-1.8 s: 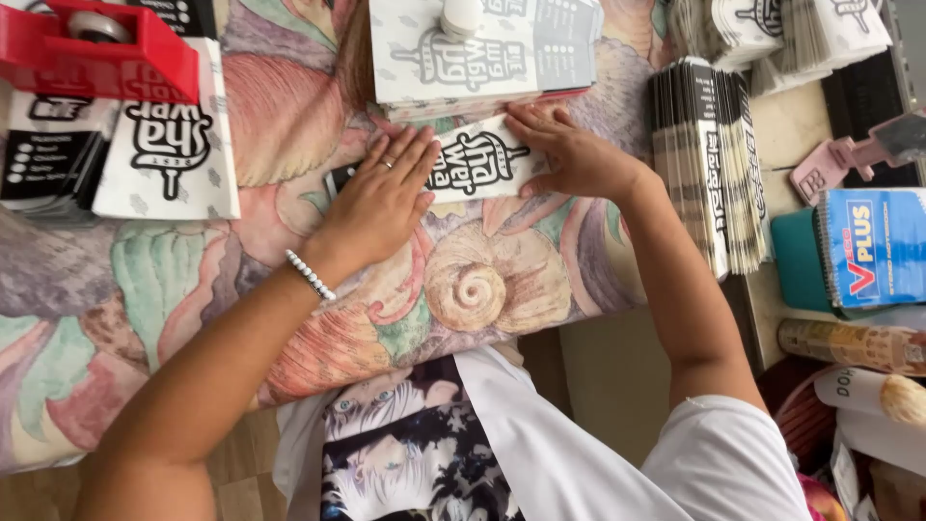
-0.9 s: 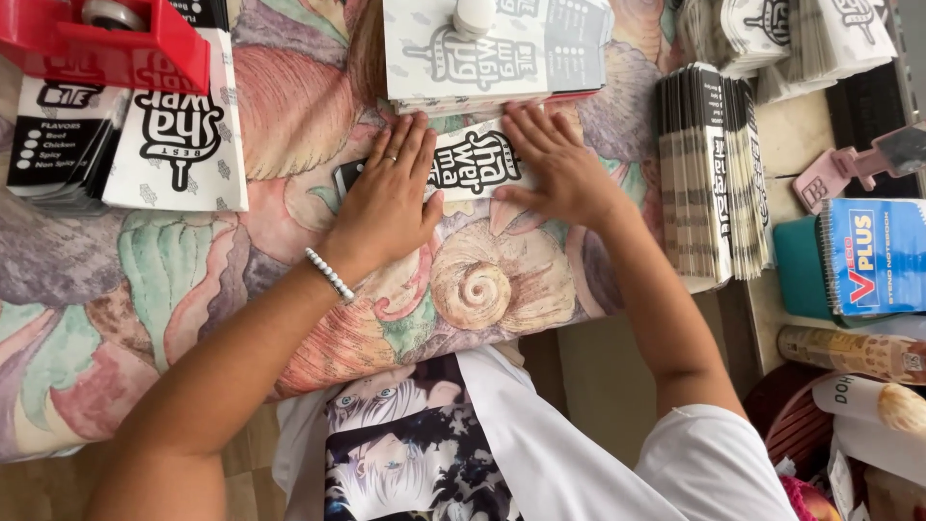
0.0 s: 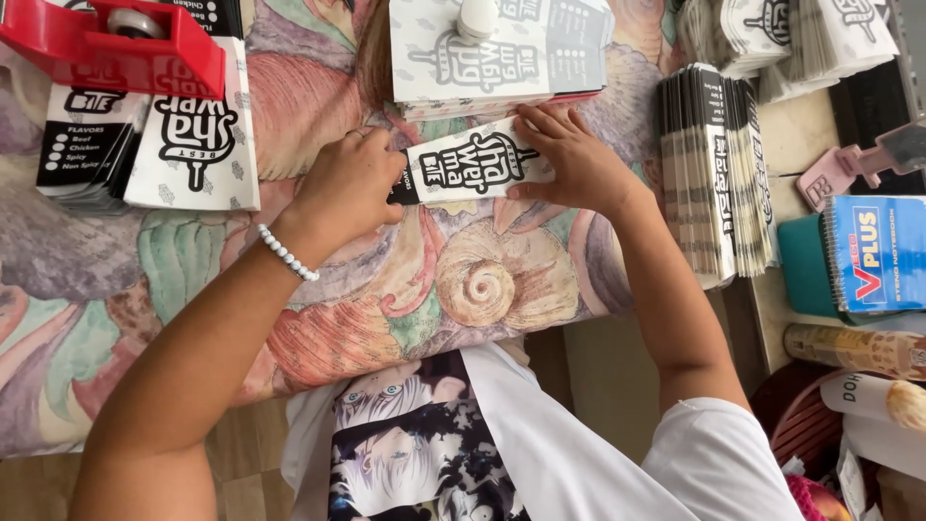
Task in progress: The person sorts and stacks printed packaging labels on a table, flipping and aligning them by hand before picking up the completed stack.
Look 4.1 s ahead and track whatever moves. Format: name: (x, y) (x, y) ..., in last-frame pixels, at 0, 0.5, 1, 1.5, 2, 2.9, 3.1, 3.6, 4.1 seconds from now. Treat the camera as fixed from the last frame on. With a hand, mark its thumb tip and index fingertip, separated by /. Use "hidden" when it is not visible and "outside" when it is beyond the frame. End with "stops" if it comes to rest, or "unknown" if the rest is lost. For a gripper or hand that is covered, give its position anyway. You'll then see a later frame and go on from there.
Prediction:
left hand: (393, 213)/(383, 189) (395, 212)/(405, 132) (388, 196)/(401, 145) (430, 191)/(434, 171) (397, 179)/(414, 179) (399, 192)/(404, 169) (400, 191)/(403, 166) (373, 193)/(372, 146) (374, 192)/(368, 143)
right hand: (507, 198)/(510, 121) (506, 200)/(510, 123) (506, 194)/(514, 120) (506, 193)/(515, 121) (503, 196)/(515, 120) (527, 208)/(504, 113) (525, 208)/(505, 115) (526, 204)/(501, 111) (540, 216)/(572, 126)

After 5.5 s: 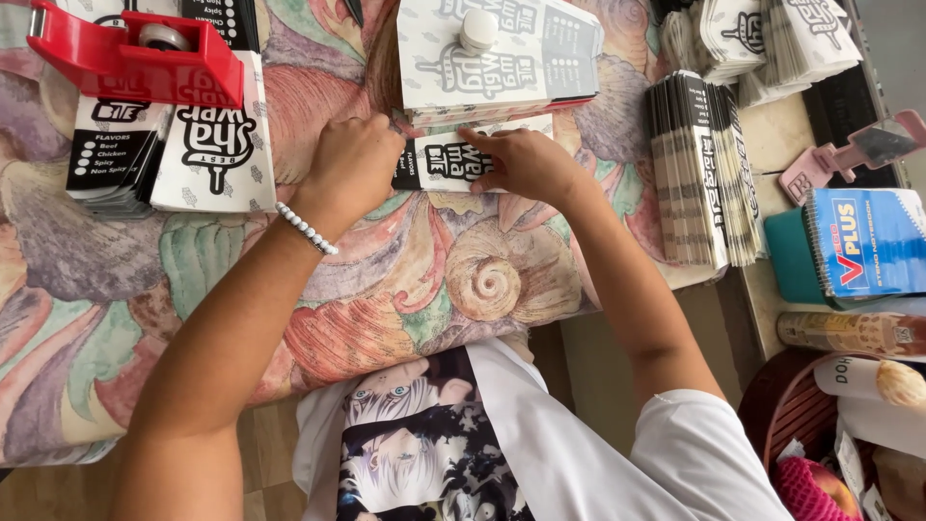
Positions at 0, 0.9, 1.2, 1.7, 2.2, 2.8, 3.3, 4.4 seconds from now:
small bunch of shawarma labels: hidden hidden hidden hidden (742, 175) (464, 238) (464, 298) (518, 283)
left hand: (386, 189)/(385, 160) (391, 166)/(427, 142) (393, 167)/(429, 149) (398, 163)/(425, 147) (392, 145)/(420, 131) (438, 266)/(415, 145) (378, 253)/(388, 243) (347, 273)/(348, 258)
right hand: (469, 192)/(462, 135) (588, 168)/(592, 104) (699, 178)/(743, 146) (744, 186)/(776, 172) (764, 199)/(764, 170) (561, 240)/(565, 218) (525, 265)/(554, 186) (678, 244)/(689, 225)

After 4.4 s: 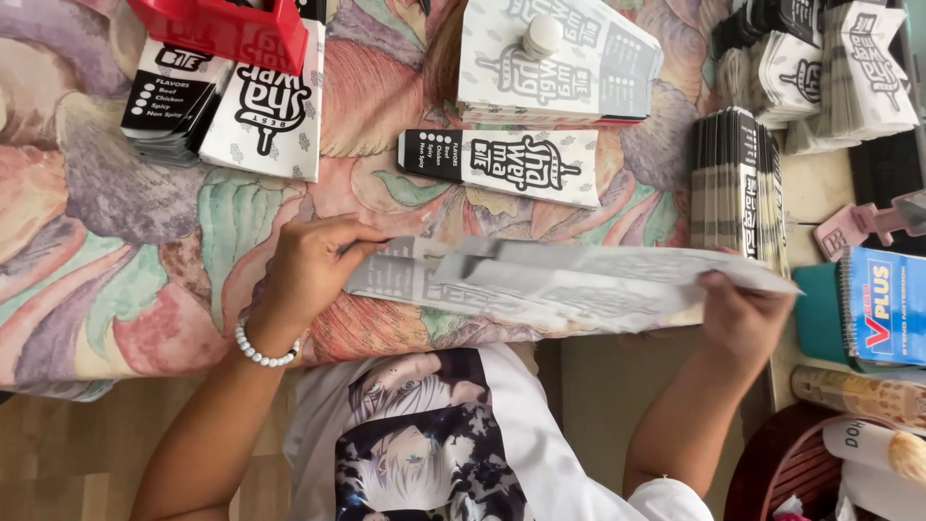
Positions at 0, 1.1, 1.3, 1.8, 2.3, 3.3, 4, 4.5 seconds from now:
small bunch of shawarma labels: (557, 282) (492, 263) (487, 268) (476, 288) (476, 288) (476, 288) (476, 288) hidden
small bunch of shawarma labels: hidden hidden hidden hidden (810, 220) (498, 266) (528, 261) (536, 282)
left hand: (377, 249)/(382, 234) (341, 236)/(372, 251) (413, 243)/(440, 204) (446, 290)/(469, 248) (447, 293)/(455, 236) (416, 228)/(419, 212) (397, 238)/(396, 224) (423, 322)/(431, 203)
right hand: (709, 275)/(723, 258) (589, 268)/(577, 259) (576, 313)/(543, 274) (764, 252)/(793, 243) (828, 257)/(837, 251) (591, 252)/(612, 211) (662, 253)/(675, 252) (652, 261)/(670, 248)

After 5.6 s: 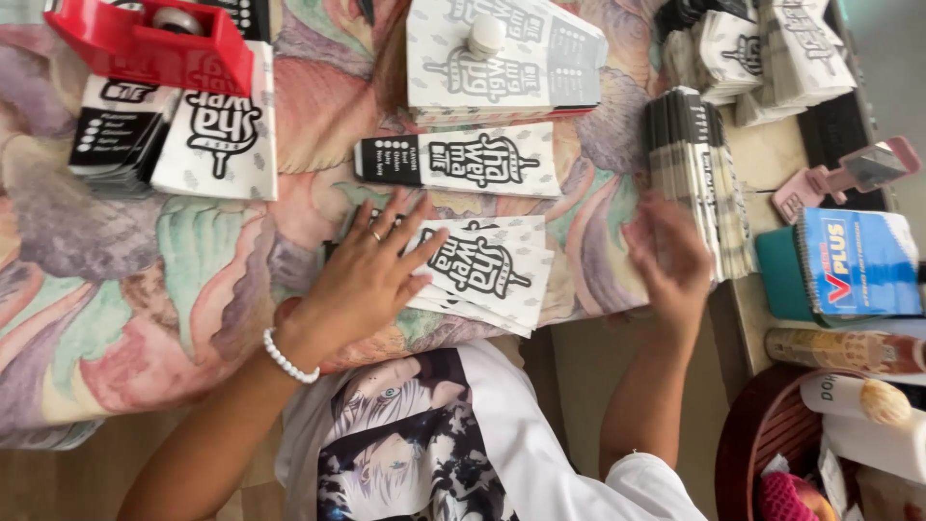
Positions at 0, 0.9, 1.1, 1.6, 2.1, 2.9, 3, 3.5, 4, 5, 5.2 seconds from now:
small bunch of shawarma labels: hidden (750, 179) (721, 179) (467, 277) (467, 257) (563, 243) (537, 240) (564, 245) (465, 256) (448, 249) (448, 249)
small bunch of shawarma labels: hidden hidden hidden hidden hidden hidden hidden hidden hidden (729, 185) (749, 181)
left hand: (435, 275)/(451, 234) (438, 286)/(443, 246) (434, 267)/(432, 214) (401, 239)/(410, 232) (389, 242)/(392, 222) (364, 279)/(374, 224) (386, 259)/(368, 195) (352, 236)/(370, 241) (330, 247)/(373, 238) (438, 284)/(461, 244) (440, 283)/(452, 240)
right hand: (628, 248)/(651, 206) (772, 225)/(782, 218) (755, 237)/(770, 236) (567, 292)/(584, 244) (563, 226)/(582, 217) (682, 236)/(689, 228) (655, 232)/(657, 225) (737, 217)/(750, 197) (569, 280)/(549, 281) (746, 233)/(752, 226) (771, 233)/(782, 233)

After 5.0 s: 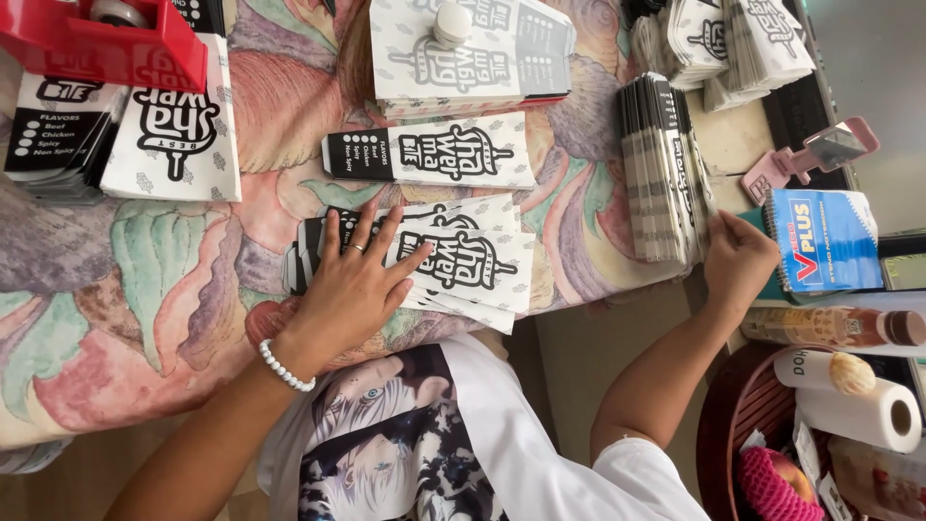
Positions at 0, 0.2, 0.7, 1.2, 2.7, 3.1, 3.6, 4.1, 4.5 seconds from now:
small bunch of shawarma labels: (697, 171) (716, 166) (446, 280) (438, 253) (478, 251) (532, 242) (440, 248) (421, 249) (421, 249)
left hand: (414, 283)/(435, 241) (416, 282)/(426, 237) (395, 256)/(395, 216) (360, 235)/(350, 200) (379, 244)/(361, 174) (339, 243)/(354, 241) (312, 252)/(342, 248) (420, 289)/(429, 232) (419, 287)/(428, 235)
right hand: (715, 218)/(720, 210) (738, 216)/(748, 216) (550, 268)/(566, 251) (526, 219)/(542, 200) (593, 245)/(591, 214) (694, 221)/(708, 193) (553, 267)/(505, 264) (689, 213)/(711, 231) (712, 205)/(712, 235)

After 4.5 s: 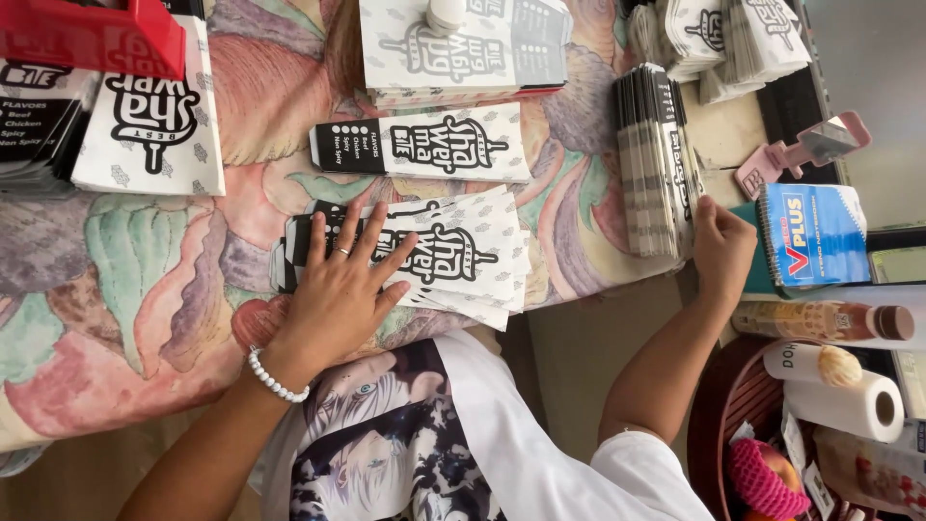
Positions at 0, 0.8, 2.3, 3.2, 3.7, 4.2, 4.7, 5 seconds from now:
small bunch of shawarma labels: (692, 166) (539, 209) (440, 243) (443, 240) (516, 219) (493, 248) (515, 240) (430, 246)
left hand: (410, 285)/(420, 231) (401, 256)/(366, 170) (345, 228)/(317, 209) (359, 234)/(330, 228) (335, 232)/(328, 220) (377, 267)/(359, 191) (327, 263)/(360, 256) (271, 235)/(301, 260)
right hand: (705, 200)/(705, 231) (607, 249)/(628, 229) (540, 205)/(554, 198) (530, 190)/(540, 183) (661, 188)/(657, 196) (613, 197)/(614, 184) (656, 177)/(662, 175) (531, 240)/(529, 233)

